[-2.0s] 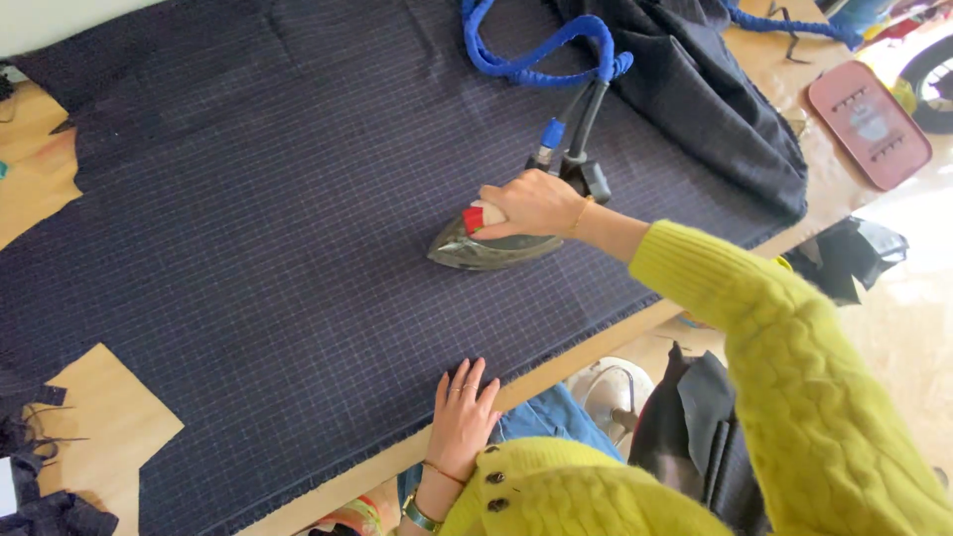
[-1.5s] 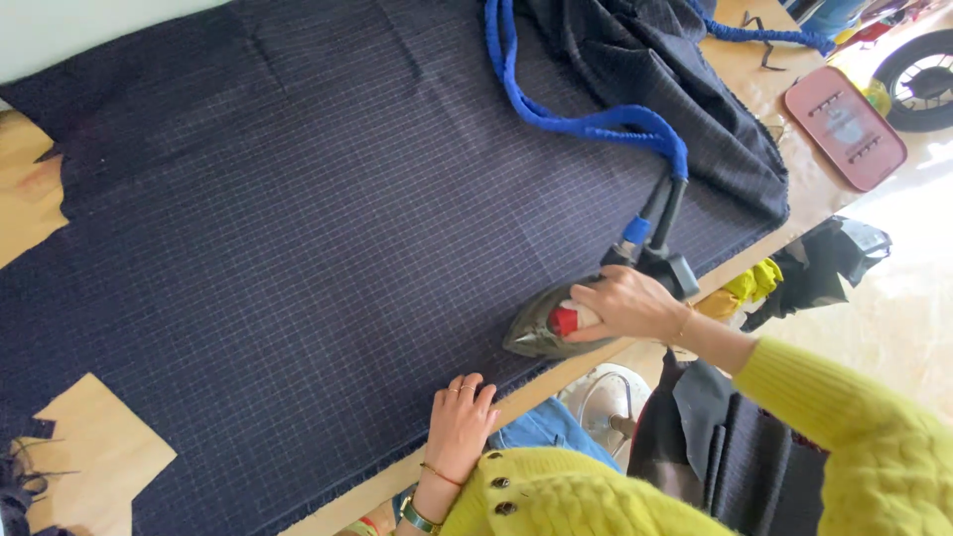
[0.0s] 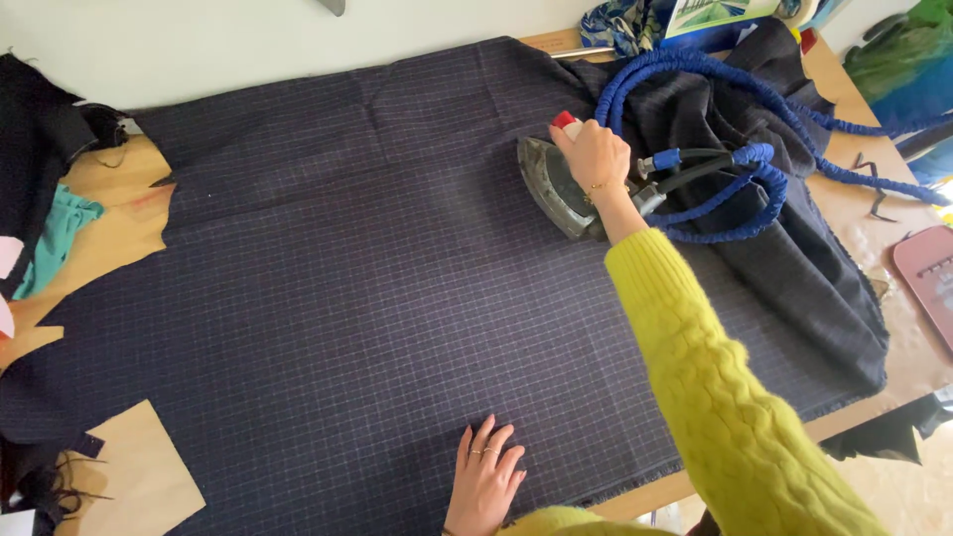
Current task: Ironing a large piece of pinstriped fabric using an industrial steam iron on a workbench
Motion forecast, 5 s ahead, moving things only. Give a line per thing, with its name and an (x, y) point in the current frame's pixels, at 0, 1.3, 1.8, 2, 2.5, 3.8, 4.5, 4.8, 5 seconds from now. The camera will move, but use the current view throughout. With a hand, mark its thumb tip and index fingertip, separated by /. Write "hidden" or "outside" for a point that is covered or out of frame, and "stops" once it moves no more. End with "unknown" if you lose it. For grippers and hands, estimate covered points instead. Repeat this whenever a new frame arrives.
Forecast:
steam iron with blue hose: (578, 186) (552, 206) (629, 262) (681, 337) (737, 415) (670, 412) (656, 415) (701, 460) (708, 438)
left hand: (523, 471)/(519, 455) (528, 455)/(503, 406) (524, 457)/(504, 410) (541, 485)/(531, 432) (553, 512)/(562, 516) (551, 519)/(550, 497) (554, 506)/(548, 496) (569, 503)/(572, 480) (586, 514)/(595, 482)
right hand: (550, 127)/(583, 144) (518, 166)/(558, 165) (597, 242)/(637, 233) (655, 329)/(689, 309) (713, 431)/(745, 401) (629, 405)/(677, 389) (614, 427)/(649, 389) (663, 491)/(704, 453) (672, 443)/(719, 418)

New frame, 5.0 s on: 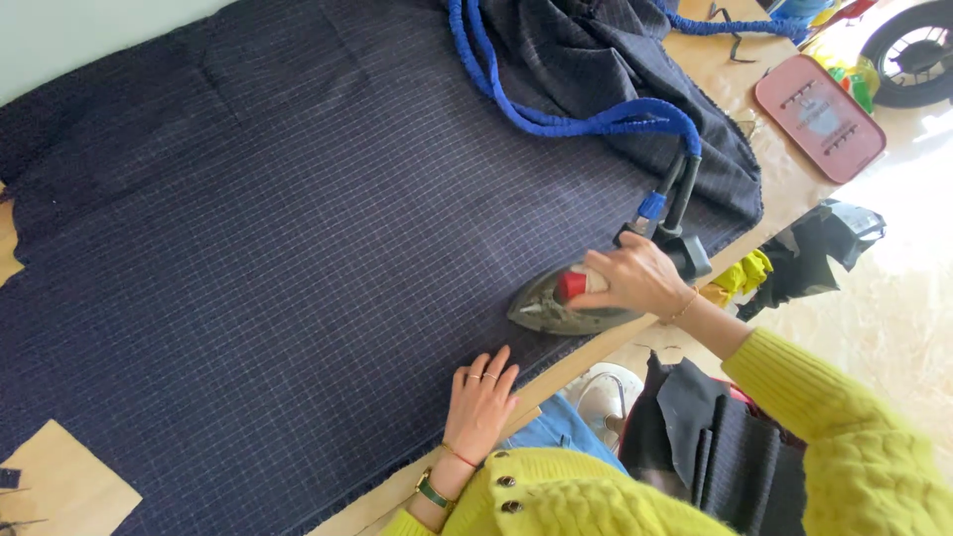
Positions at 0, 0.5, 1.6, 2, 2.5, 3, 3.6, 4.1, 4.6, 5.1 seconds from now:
steam iron with blue hose: (599, 295) (552, 172) (623, 288) (562, 324) (484, 333) (425, 393) (333, 360) (370, 394) (389, 341) (279, 222)
left hand: (516, 399)/(516, 368) (561, 392)/(556, 362) (486, 380)/(461, 337) (424, 399)/(387, 368) (318, 460)/(267, 453) outside outside (269, 481)/(209, 492) (341, 412)/(290, 396) (343, 414)/(287, 398)
right hand: (568, 310)/(605, 275) (514, 163)/(555, 141) (603, 314)/(623, 277) (537, 354)/(558, 315) (448, 345)/(479, 315) (402, 433)/(417, 389) (283, 380)/(317, 342) (333, 435)/(359, 386) (350, 371)/(381, 330) (217, 223)/(262, 192)

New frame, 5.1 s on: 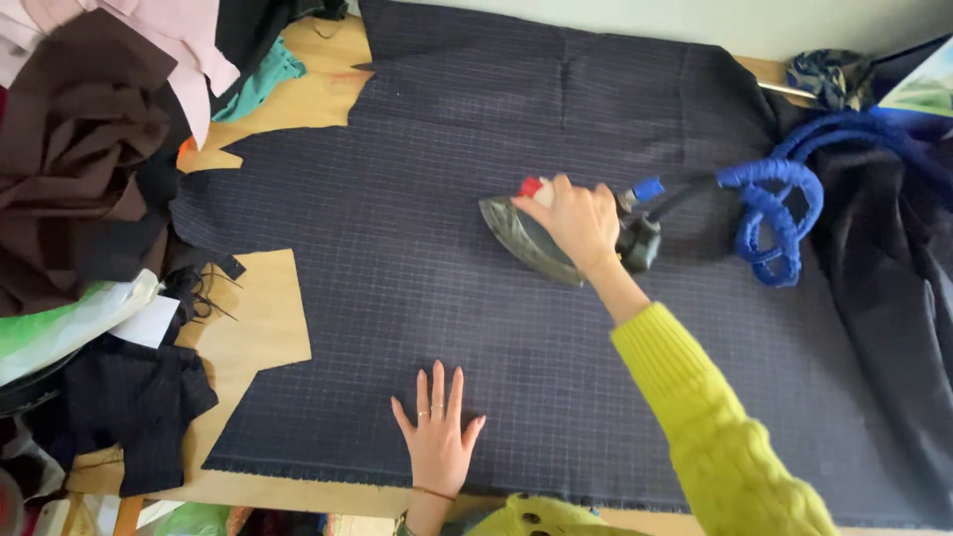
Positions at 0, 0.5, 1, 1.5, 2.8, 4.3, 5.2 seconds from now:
steam iron with blue hose: (557, 234) (531, 160) (553, 255) (642, 398) (719, 300) (677, 511) (544, 488)
left hand: (484, 414)/(459, 371) (481, 415)/(456, 373) (496, 416)/(474, 376) (513, 429)/(497, 382) (508, 459)/(507, 399) outside/(511, 491) (383, 488)/(374, 460)
right hand: (516, 203)/(561, 202) (485, 124)/(528, 129) (509, 236)/(550, 217) (598, 393)/(646, 387) (692, 278)/(740, 280) (630, 525)/(678, 503) (500, 505)/(540, 475)

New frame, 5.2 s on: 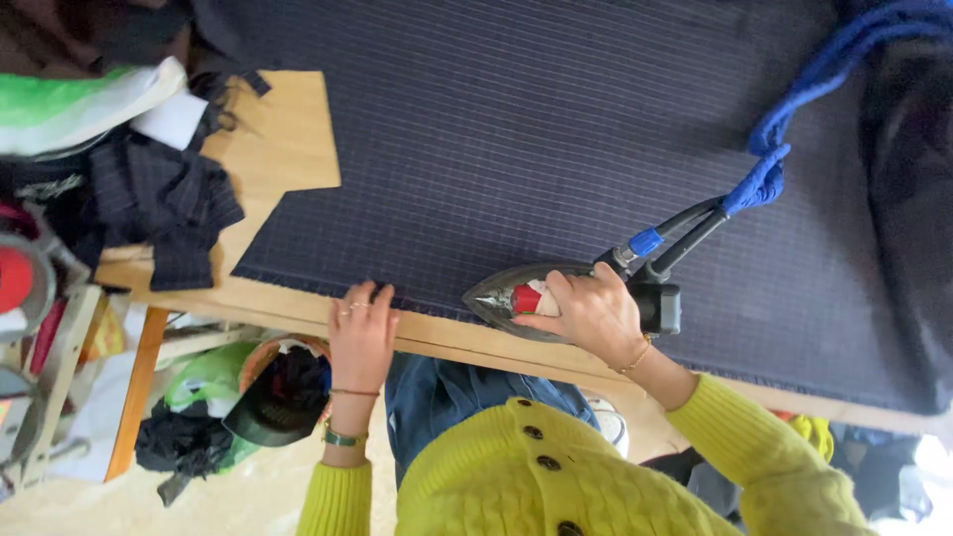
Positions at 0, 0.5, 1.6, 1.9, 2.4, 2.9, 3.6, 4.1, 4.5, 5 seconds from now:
steam iron with blue hose: (561, 305) (460, 272) (314, 247) (319, 244) (365, 227) (441, 271) (468, 223) (464, 110) (451, 25) (482, 75)
left hand: (398, 316)/(391, 289) (346, 323)/(325, 294) (319, 336)/(290, 313) (325, 336)/(296, 313) (344, 329)/(315, 303) (358, 305)/(335, 276) (394, 279)/(369, 249) (445, 263)/(420, 218) (433, 245)/(414, 219) (451, 247)/(420, 207)
right hand: (517, 318)/(559, 295) (409, 290)/(451, 258) (251, 256)/(294, 225) (255, 253)/(294, 218) (301, 232)/(343, 197) (397, 294)/(436, 263) (423, 226)/(460, 203) (414, 89)/(464, 76) outside (433, 52)/(465, 33)

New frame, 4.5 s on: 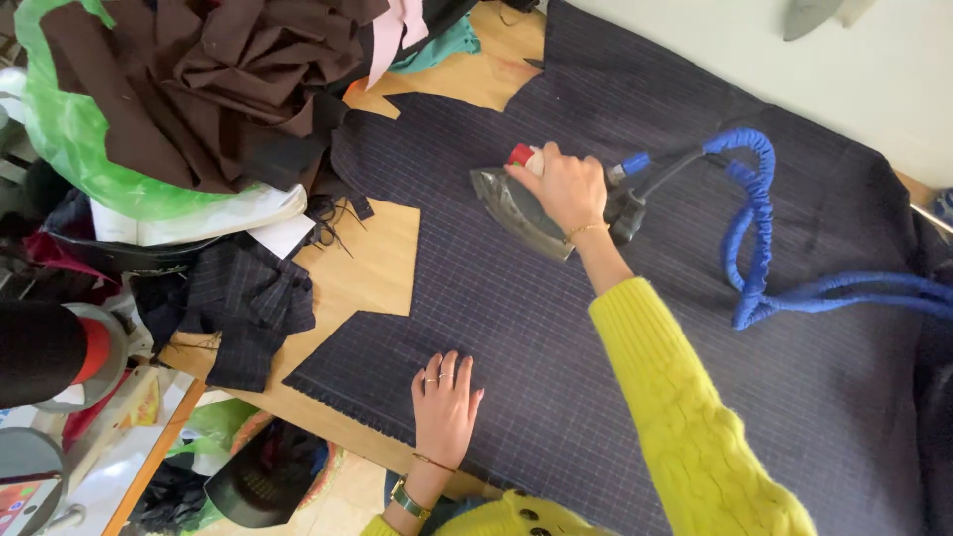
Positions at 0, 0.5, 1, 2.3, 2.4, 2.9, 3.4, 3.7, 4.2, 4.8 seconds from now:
steam iron with blue hose: (545, 201) (567, 255) (611, 372) (610, 186) (610, 184) (582, 193) (544, 159) (543, 153) (567, 202) (584, 410)
left hand: (479, 388)/(468, 359) (496, 396)/(478, 352) (520, 405)/(500, 351) (519, 412)/(503, 355) (519, 412)/(504, 354) (522, 415)/(510, 355) (521, 414)/(508, 352) (518, 412)/(502, 352) (503, 456)/(496, 390) (482, 507)/(477, 472)
right hand: (509, 169)/(551, 170) (527, 228)/(558, 215) (564, 364)/(609, 363) (586, 140)/(621, 154) (584, 137)/(620, 151) (551, 150)/(590, 159) (516, 107)/(552, 124) (510, 102)/(551, 117) (535, 162)/(574, 164) (538, 392)/(580, 381)

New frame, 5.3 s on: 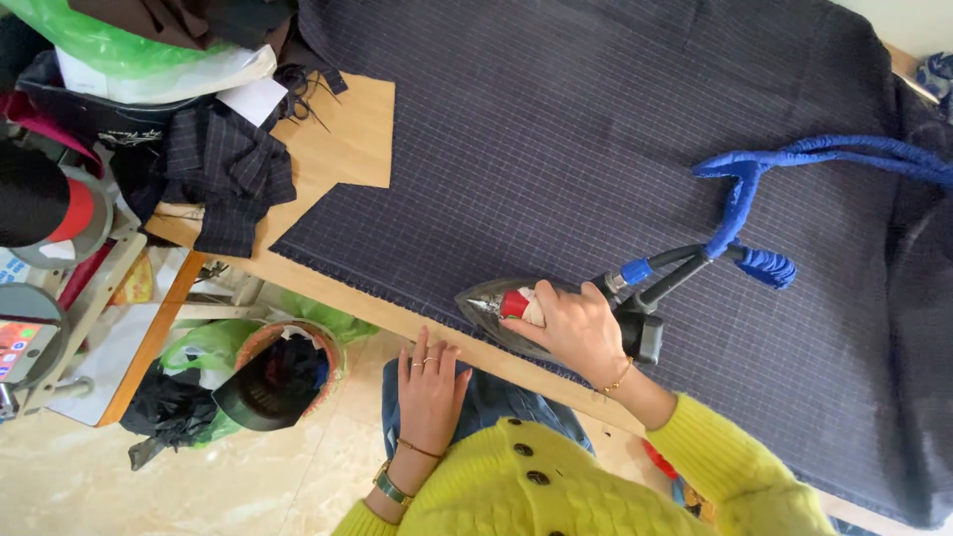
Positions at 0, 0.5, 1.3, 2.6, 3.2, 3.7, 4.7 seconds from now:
steam iron with blue hose: (551, 317) (574, 316) (701, 390) (685, 125) (746, 236) (816, 177) (752, 152)
left hand: (466, 371)/(457, 355) (490, 379)/(482, 344) (583, 334)/(586, 287) (583, 293)/(574, 242) stops
right hand: (502, 321)/(550, 310) (526, 326)/(565, 295) (662, 384)/(707, 378) (671, 68)/(703, 90) (724, 198)/(771, 221) (817, 127)/(847, 154) (733, 109)/(768, 126)

